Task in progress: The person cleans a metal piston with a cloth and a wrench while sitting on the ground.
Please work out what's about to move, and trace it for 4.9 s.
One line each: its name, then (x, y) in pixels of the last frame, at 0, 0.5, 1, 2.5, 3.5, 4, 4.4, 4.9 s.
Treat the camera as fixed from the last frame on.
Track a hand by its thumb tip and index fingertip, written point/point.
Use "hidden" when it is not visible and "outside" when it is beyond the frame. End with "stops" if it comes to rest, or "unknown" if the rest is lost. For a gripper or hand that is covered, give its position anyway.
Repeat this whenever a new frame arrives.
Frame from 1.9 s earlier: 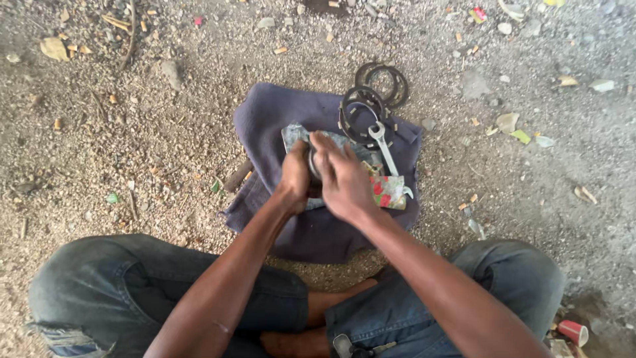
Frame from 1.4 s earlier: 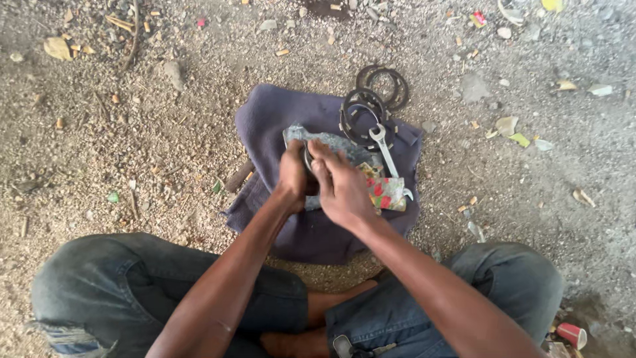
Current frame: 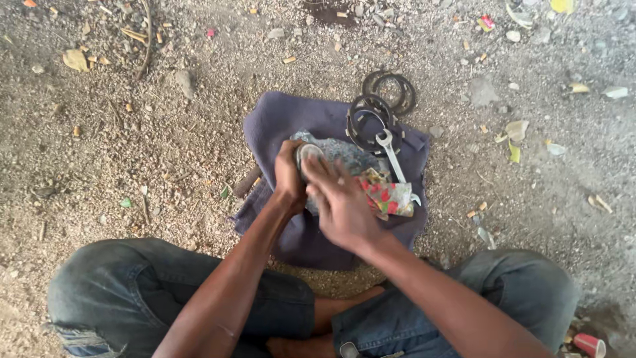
round metal piston: (309, 158) (307, 156) (309, 156) (315, 161) (323, 151) (319, 159) (320, 164) (323, 169)
blue abrasive cloth piece: hidden hidden hidden hidden hidden hidden (346, 158) (339, 169)
left hand: (293, 137)/(313, 141) (293, 135)/(314, 139) (296, 133)/(317, 136) (305, 148)/(327, 149) (302, 140)/(321, 131) (335, 183)/(308, 128) (339, 188)/(306, 143) (332, 188)/(317, 154)
right hand: (312, 189)/(306, 160) (306, 193)/(301, 167) (308, 198)/(304, 172) (320, 171)/(316, 148) (377, 124)/(362, 118) (355, 146)/(349, 131) (350, 161)/(346, 132) (327, 167)/(344, 163)

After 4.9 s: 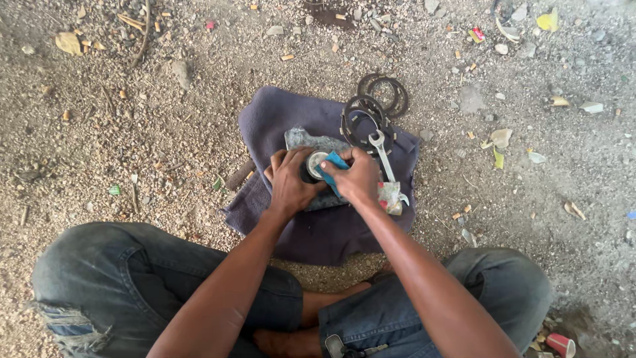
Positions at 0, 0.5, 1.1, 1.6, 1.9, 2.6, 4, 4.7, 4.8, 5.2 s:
blue abrasive cloth piece: (334, 167) (331, 168) (330, 175) (331, 175) (333, 172) (336, 179) stops
right hand: (322, 164)/(339, 161) (322, 156)/(342, 158) (324, 160)/(345, 164) (330, 163)/(349, 170) (331, 159)/(350, 165) (333, 160)/(351, 166) stops

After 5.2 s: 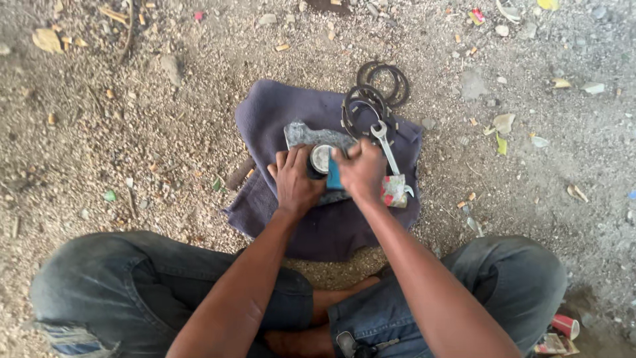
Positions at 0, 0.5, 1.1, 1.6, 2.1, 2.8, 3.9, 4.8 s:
round metal piston: (322, 159) (321, 158) (322, 157) (323, 158) (323, 160) (324, 158) (310, 172) (314, 171)
left hand: (326, 172)/(314, 145) (326, 174)/(314, 147) (319, 173)/(311, 145) (319, 173)/(313, 148) (323, 173)/(315, 149) (323, 177)/(314, 148) (319, 195)/(304, 142) (317, 194)/(312, 152)
right hand: (332, 154)/(352, 162) (331, 146)/(351, 156) (322, 152)/(347, 159) (314, 163)/(339, 164) (316, 168)/(338, 162) (315, 169)/(336, 163) (336, 155)/(336, 145) (327, 167)/(330, 162)

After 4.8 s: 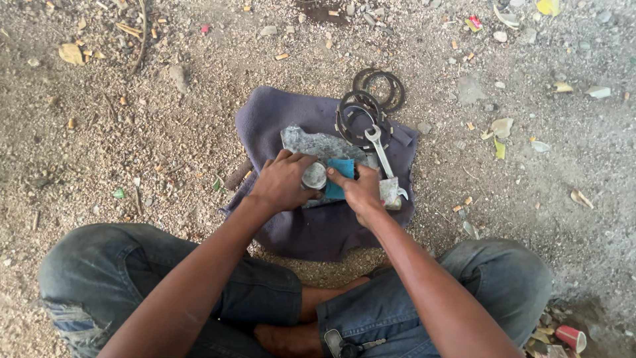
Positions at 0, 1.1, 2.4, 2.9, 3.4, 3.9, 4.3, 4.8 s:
right hand: (328, 172)/(332, 168) (327, 173)/(339, 168) (326, 173)/(333, 171) (331, 168)/(340, 167) (330, 169)/(341, 167) (330, 169)/(343, 166) stops

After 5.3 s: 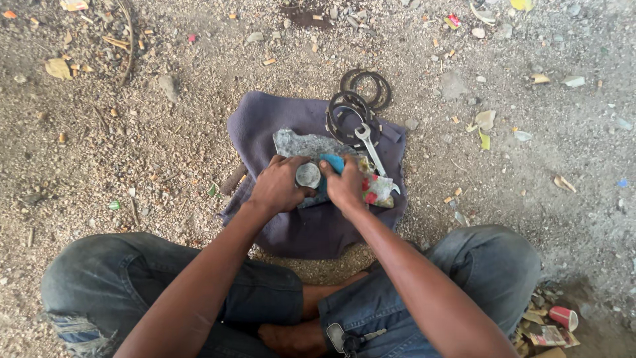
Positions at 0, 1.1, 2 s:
left hand: (312, 196)/(307, 160) (309, 196)/(304, 160) (309, 196)/(295, 145)

